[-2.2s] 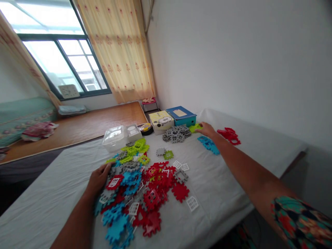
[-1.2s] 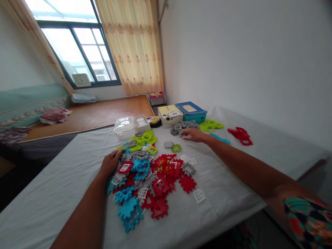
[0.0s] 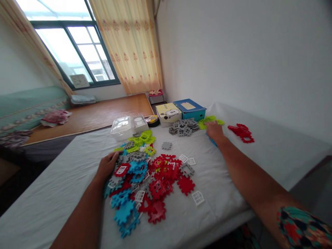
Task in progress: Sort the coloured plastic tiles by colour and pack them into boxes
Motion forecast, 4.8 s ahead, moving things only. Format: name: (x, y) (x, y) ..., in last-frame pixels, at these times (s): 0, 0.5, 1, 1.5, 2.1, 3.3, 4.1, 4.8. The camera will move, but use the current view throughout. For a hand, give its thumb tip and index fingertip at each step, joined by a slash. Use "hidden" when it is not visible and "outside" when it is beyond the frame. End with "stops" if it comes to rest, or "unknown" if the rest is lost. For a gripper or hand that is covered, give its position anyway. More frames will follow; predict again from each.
grey square tile: (167, 146) (167, 147) (182, 130) hidden hidden hidden hidden hidden
red triangular tile: hidden hidden hidden (169, 153) hidden (260, 132) (260, 139) (260, 139)
red toothed tile: hidden hidden hidden hidden hidden hidden (176, 171) (174, 163)
right hand: (205, 128)/(201, 126) (169, 153)/(167, 149) (180, 138)/(177, 132) (170, 159)/(164, 152) (159, 165)/(155, 152) (252, 119)/(249, 122) (172, 164)/(165, 164) (170, 168)/(163, 163)

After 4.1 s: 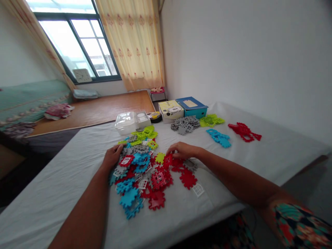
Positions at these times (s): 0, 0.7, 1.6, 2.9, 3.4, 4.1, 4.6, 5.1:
red toothed tile: (176, 163) (175, 156) (242, 126) hidden hidden hidden hidden hidden
red toothed tile: hidden hidden (176, 156) (234, 124) hidden hidden hidden hidden
red square window tile: hidden hidden hidden (184, 151) (182, 150) (243, 127) hidden hidden
grey square frame tile: (190, 165) (190, 165) (190, 165) (190, 165) (190, 165) (190, 165) (192, 163) (190, 126)
right hand: (173, 157)/(167, 156) (171, 160)/(165, 155) (230, 122)/(231, 118) (229, 126)/(229, 120) (183, 156)/(181, 145) (236, 128)/(239, 123) (193, 168)/(187, 164) (191, 128)/(191, 128)

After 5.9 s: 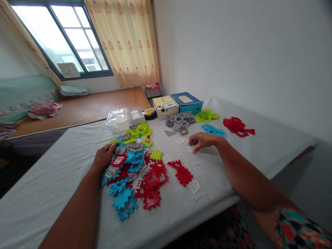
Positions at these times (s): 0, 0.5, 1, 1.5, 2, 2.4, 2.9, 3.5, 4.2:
white window insert: (167, 159) (167, 159) (167, 159) (166, 159) (167, 159) (187, 140) (186, 145) (186, 145) hidden
right hand: (192, 151)/(190, 146) (182, 144)/(180, 142) (183, 134)/(175, 133) (167, 163)/(166, 158) (170, 166)/(166, 158) (184, 147)/(183, 143) (198, 190)/(191, 189) (201, 194)/(193, 186) (187, 184)/(179, 168)

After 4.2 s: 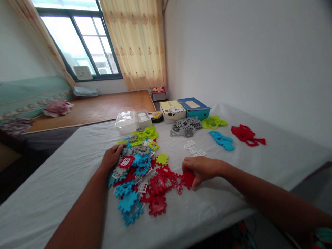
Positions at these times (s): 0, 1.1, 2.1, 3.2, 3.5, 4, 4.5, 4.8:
solid red square tile: (188, 178) (247, 130) hidden hidden hidden hidden hidden hidden
red square window tile: (157, 185) (157, 185) (244, 127) hidden hidden hidden hidden hidden
grey perforated tile: hidden hidden (157, 167) (172, 152) (185, 123) hidden hidden hidden
lime green gear tile: (162, 159) (162, 159) (162, 159) (162, 159) (162, 159) (166, 156) (198, 128) (214, 118)
right hand: (194, 192)/(185, 174) (211, 137)/(213, 132) (237, 127)/(243, 124) (176, 159)/(171, 148) (184, 128)/(186, 119) (166, 164)/(161, 154) (194, 131)/(197, 128) (209, 120)/(216, 113)

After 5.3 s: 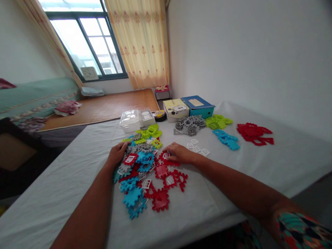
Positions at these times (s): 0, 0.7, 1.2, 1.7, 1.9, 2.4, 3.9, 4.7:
white window insert: (167, 156) (178, 144) (186, 146) hidden hidden hidden hidden hidden
red square frame tile: (166, 158) (166, 158) (166, 158) (168, 157) (180, 142) (260, 127) hidden hidden
solid red gear tile: (162, 171) (162, 171) (162, 171) (162, 171) (162, 171) (162, 171) (244, 127) hidden
red square frame tile: (170, 181) (170, 181) (170, 181) (170, 181) (170, 181) (170, 181) (170, 181) (242, 124)
right hand: (168, 160)/(163, 153) (176, 147)/(176, 147) (179, 147)/(179, 147) (168, 158)/(165, 153) (182, 142)/(179, 139) (253, 121)/(255, 117) (233, 128)/(233, 122) (235, 128)/(234, 122)

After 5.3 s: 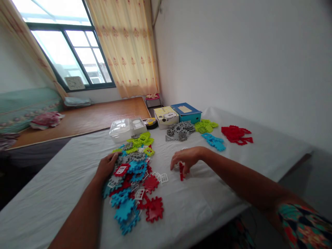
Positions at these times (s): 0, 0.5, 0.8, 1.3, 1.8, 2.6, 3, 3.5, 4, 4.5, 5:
red triangular tile: (182, 170) (179, 158) (222, 124) hidden hidden hidden hidden hidden hidden hidden hidden
small lime green frame tile: (149, 151) (149, 151) (149, 151) (149, 151) (147, 151) (183, 128) (205, 127) hidden hidden hidden hidden
small red toothed tile: hidden hidden hidden hidden hidden (150, 149) (150, 149) (150, 149) (150, 151) (158, 154) (234, 127)
right hand: (184, 175)/(172, 170) (180, 161)/(177, 159) (217, 126)/(218, 124) (164, 157)/(158, 149) (152, 154)/(145, 147) (177, 137)/(176, 131) (205, 130)/(205, 131) (202, 132)/(198, 132) (154, 154)/(149, 152) (161, 158)/(158, 156) (233, 127)/(232, 126)

